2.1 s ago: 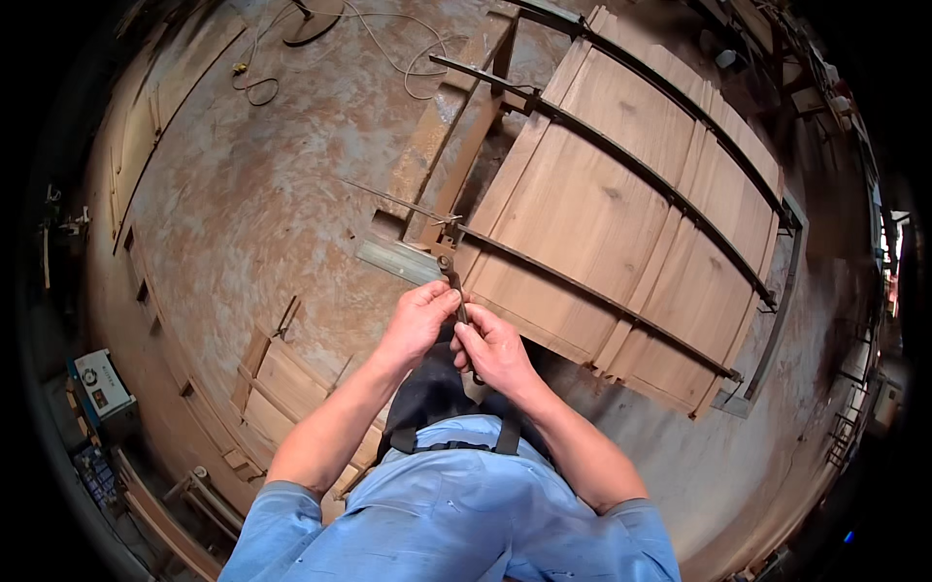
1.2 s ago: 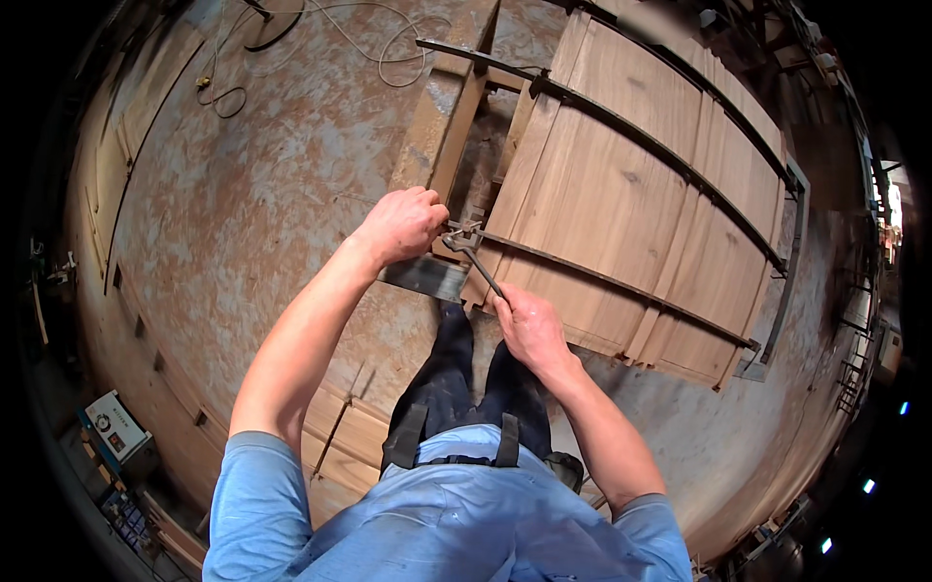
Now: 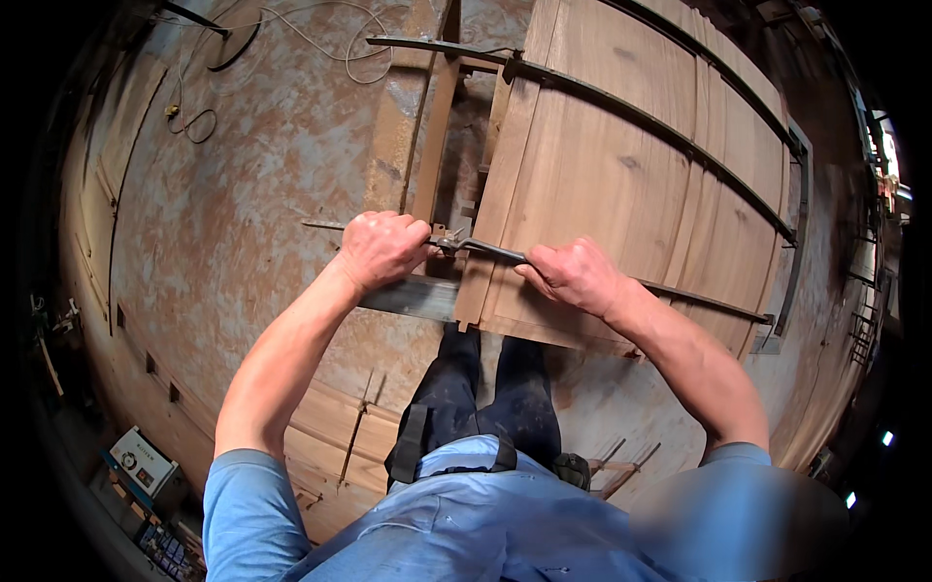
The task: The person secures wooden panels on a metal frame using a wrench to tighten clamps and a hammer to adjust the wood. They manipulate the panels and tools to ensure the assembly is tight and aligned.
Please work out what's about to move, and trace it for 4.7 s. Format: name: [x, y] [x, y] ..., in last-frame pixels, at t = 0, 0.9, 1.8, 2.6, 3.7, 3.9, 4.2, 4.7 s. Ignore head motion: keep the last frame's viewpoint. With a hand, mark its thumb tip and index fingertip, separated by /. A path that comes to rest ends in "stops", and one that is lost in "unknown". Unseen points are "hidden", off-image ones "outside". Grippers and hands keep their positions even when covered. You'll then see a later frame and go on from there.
metal ring wrench: [524, 259] [555, 237] [657, 305] [658, 306] [662, 308] [660, 305] [652, 304] [643, 295]
long rusty bar clamp: [590, 274] [594, 283] [625, 295] [622, 291] [605, 284] [602, 283] [608, 288] [634, 294]
left hand: [428, 248]/[408, 242] [429, 255]/[406, 243] [410, 245]/[434, 228] [446, 247]/[424, 249] [449, 253]/[436, 247] [438, 255]/[436, 243] [424, 251]/[436, 235] [425, 249]/[442, 232]
right hand: [523, 271]/[552, 270] [561, 245]/[565, 242] [663, 308]/[663, 307] [668, 310]/[669, 310] [668, 310]/[671, 307] [666, 310]/[671, 305] [664, 310]/[664, 308] [655, 301]/[658, 301]

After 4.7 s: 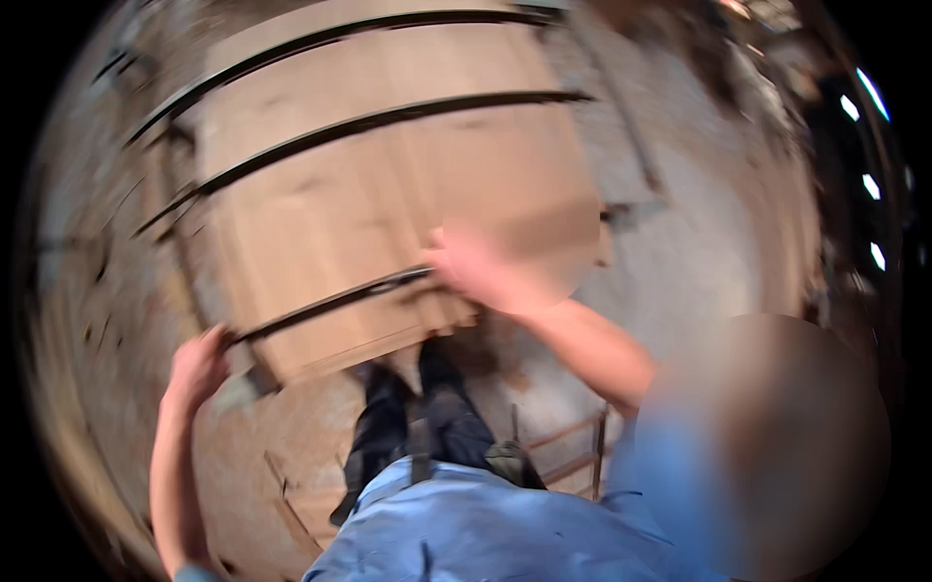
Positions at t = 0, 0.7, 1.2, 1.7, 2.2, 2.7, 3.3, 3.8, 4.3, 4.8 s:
metal ring wrench: [422, 272] [276, 337] [262, 376] [249, 392] [281, 367] [258, 384] [273, 371] [453, 196] [268, 222] [243, 223]
long rusty bar clamp: [393, 282] [346, 295] [348, 297] [352, 299] [359, 294] [353, 297] [389, 283] [353, 302] stops
long flat steel bar clamp: [357, 125] [357, 125] [357, 125] [357, 125] [357, 125] [357, 125] [357, 125] [357, 125] [347, 146] [372, 146]
left hand: [219, 353]/[227, 334] [235, 356]/[220, 335] [238, 349]/[227, 341] [244, 350]/[233, 352] [247, 350]/[232, 352] [246, 350]/[234, 350] [241, 351]/[229, 352] [182, 289]/[178, 274] [185, 217]/[183, 197] [200, 214]/[199, 211]
right hand: [441, 269]/[443, 266] [274, 344]/[294, 351] [255, 374]/[257, 386] [240, 380]/[242, 408] [278, 360]/[282, 378] [255, 376]/[253, 400] [265, 353]/[265, 378] [439, 194]/[438, 206] [266, 228]/[272, 235] [246, 229]/[247, 226]

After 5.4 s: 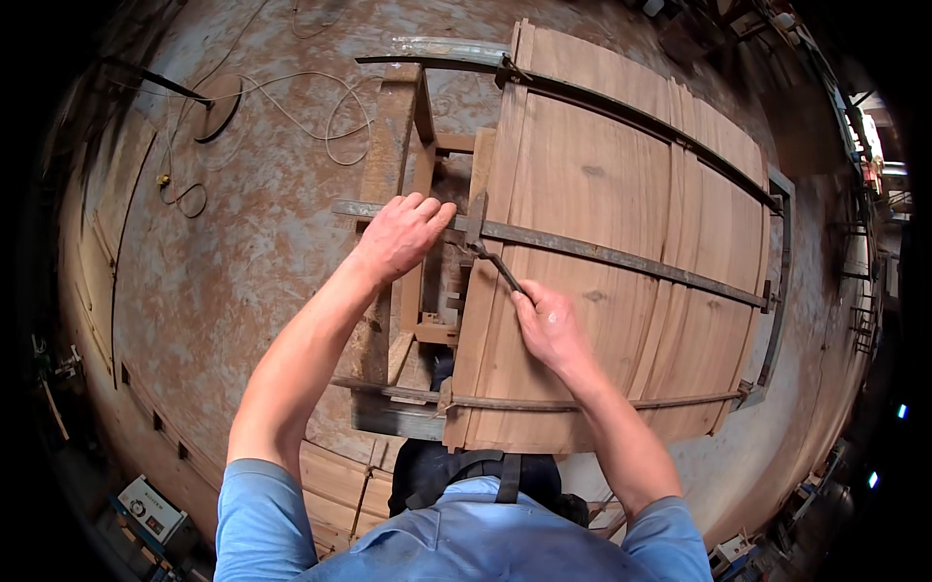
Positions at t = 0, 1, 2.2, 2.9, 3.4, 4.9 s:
metal ring wrench: [515, 287] [502, 289] [524, 223] [623, 302] [614, 280] [629, 281]
long flat steel bar clamp: [629, 262] [628, 264] [617, 245] [597, 309] [592, 280] [602, 274]
left hand: [430, 226]/[446, 209] [429, 231]/[440, 221] [431, 239]/[422, 228] [416, 240]/[411, 234] [380, 244]/[378, 236] [437, 250]/[448, 234]
right hand: [517, 293]/[517, 289] [500, 298]/[498, 280] [517, 229]/[545, 229] [616, 306]/[632, 297] [624, 282]/[630, 286] [628, 281]/[639, 279]

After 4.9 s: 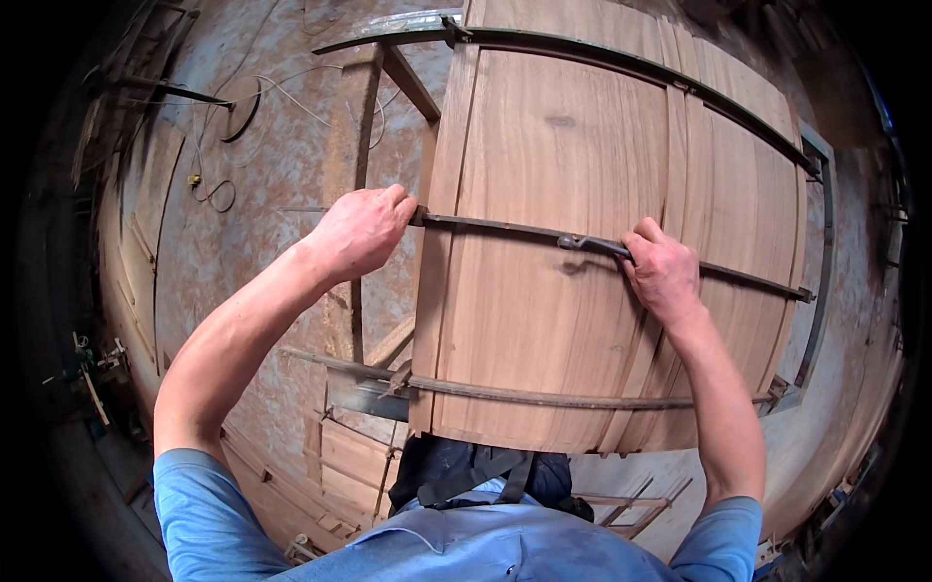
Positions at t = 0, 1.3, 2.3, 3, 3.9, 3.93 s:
metal ring wrench: [623, 252] [408, 149] [476, 197] [452, 158] [730, 184] [730, 190]
long flat steel bar clamp: [604, 246] [616, 248] [625, 244] [619, 252] [626, 239] [626, 239]
left hand: [391, 223]/[405, 206] [401, 239]/[384, 208] [414, 234]/[381, 223] [408, 229]/[379, 217] [491, 277]/[485, 277] [506, 266]/[501, 275]
right hand: [622, 251]/[634, 249] [410, 149]/[429, 143] [468, 211]/[503, 203] [439, 181]/[452, 175] [739, 196]/[743, 178] [752, 201]/[756, 184]

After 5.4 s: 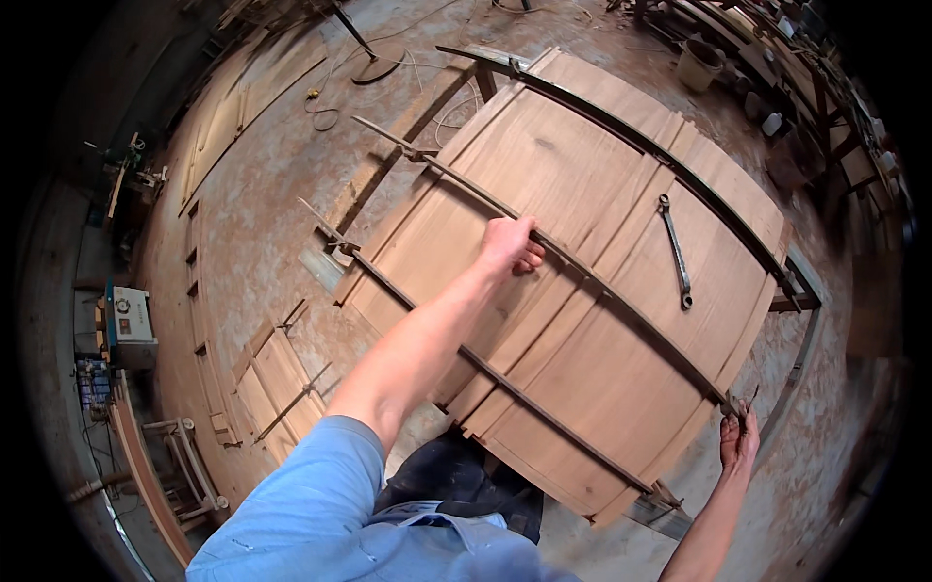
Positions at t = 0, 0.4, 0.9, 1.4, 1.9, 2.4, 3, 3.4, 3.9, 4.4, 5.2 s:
long flat steel bar clamp: [550, 244] [574, 268] [654, 341] [724, 435] [708, 521] [682, 506] [692, 436] [683, 436] [585, 258] [451, 97] [405, 121]
left hand: [532, 222]/[537, 243] [532, 224]/[545, 237] [666, 327]/[671, 349] [738, 480]/[729, 493] [716, 542]/[705, 554] [696, 485]/[691, 479] [551, 388]/[555, 387] [535, 353]/[540, 354] [532, 331]/[536, 333] [571, 336]/[572, 336] [634, 409]/[639, 398]
right hand: [750, 410]/[747, 400] [772, 444]/[769, 440] [764, 577]/[785, 567] outside outside outside [706, 483]/[709, 495] [679, 431]/[682, 445] [672, 416]/[669, 408] [671, 431]/[668, 425] [675, 440]/[673, 433]

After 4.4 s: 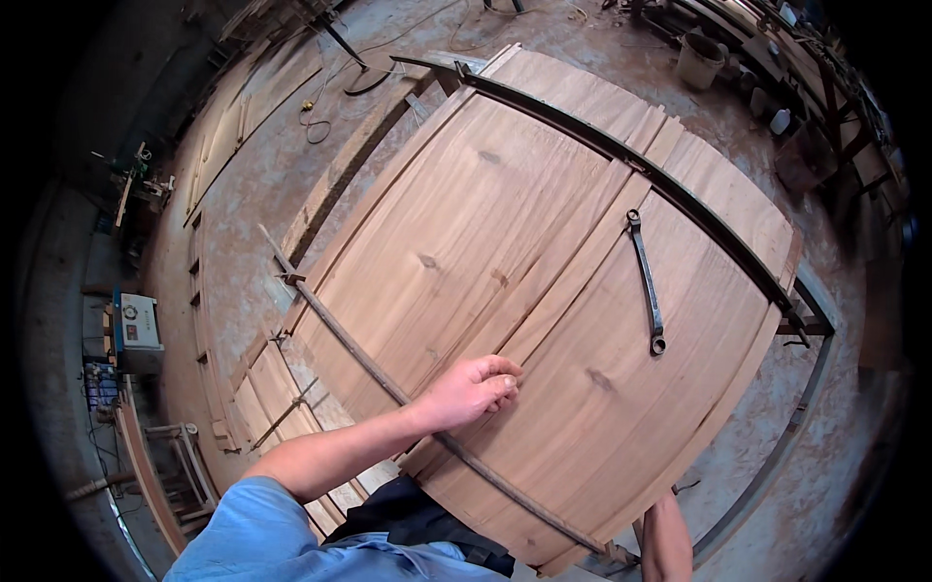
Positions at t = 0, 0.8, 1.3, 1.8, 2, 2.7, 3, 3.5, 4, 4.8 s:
long flat steel bar clamp: [417, 106] [370, 136] [361, 132] [355, 136] [377, 137] [673, 441] [416, 171] [353, 140] [401, 160] [667, 391]
left hand: [513, 380]/[520, 377] [581, 468]/[591, 454] [432, 272]/[436, 259] [406, 257]/[412, 244] [513, 378]/[527, 363] [595, 489]/[619, 488] [593, 493]/[620, 490] [604, 504]/[623, 490] [594, 484]/[620, 471] [689, 464]/[668, 450]
right hand: [650, 473]/[649, 465] [655, 483]/[655, 473] [654, 479]/[655, 469] [647, 478]/[649, 469] [644, 471]/[648, 460] [644, 388]/[649, 378] [650, 389]/[655, 379] [692, 428]/[700, 416] [683, 343]/[690, 322] [661, 337]/[664, 315]

